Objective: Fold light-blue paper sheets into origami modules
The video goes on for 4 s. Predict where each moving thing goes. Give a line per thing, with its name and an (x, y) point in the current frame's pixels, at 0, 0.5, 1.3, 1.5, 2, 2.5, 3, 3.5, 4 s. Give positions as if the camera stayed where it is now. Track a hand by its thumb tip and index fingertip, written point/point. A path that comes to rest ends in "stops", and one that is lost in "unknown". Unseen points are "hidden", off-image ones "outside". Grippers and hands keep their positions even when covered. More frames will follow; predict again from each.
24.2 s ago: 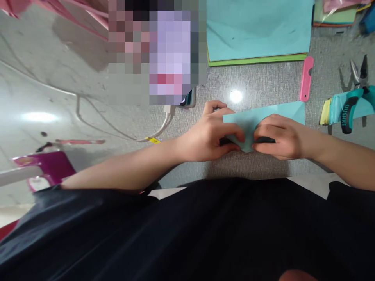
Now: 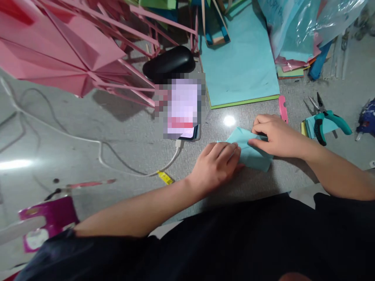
light-blue folded paper sheet: (248, 148) (244, 133) (241, 131) stops
left hand: (244, 161)/(241, 151) (233, 154)/(244, 149) (228, 156)/(246, 151) (228, 156)/(247, 150) (232, 157)/(250, 153) (231, 155)/(246, 149) (231, 155)/(239, 145) (232, 155)/(236, 143) (233, 154)/(240, 137)
right hand: (247, 142)/(259, 142) (250, 142)/(263, 143) (257, 143)/(269, 150) (256, 145)/(266, 150) (255, 149)/(259, 153) (250, 149)/(253, 151) (251, 145)/(252, 150) (250, 144)/(254, 149) (251, 141)/(254, 143)

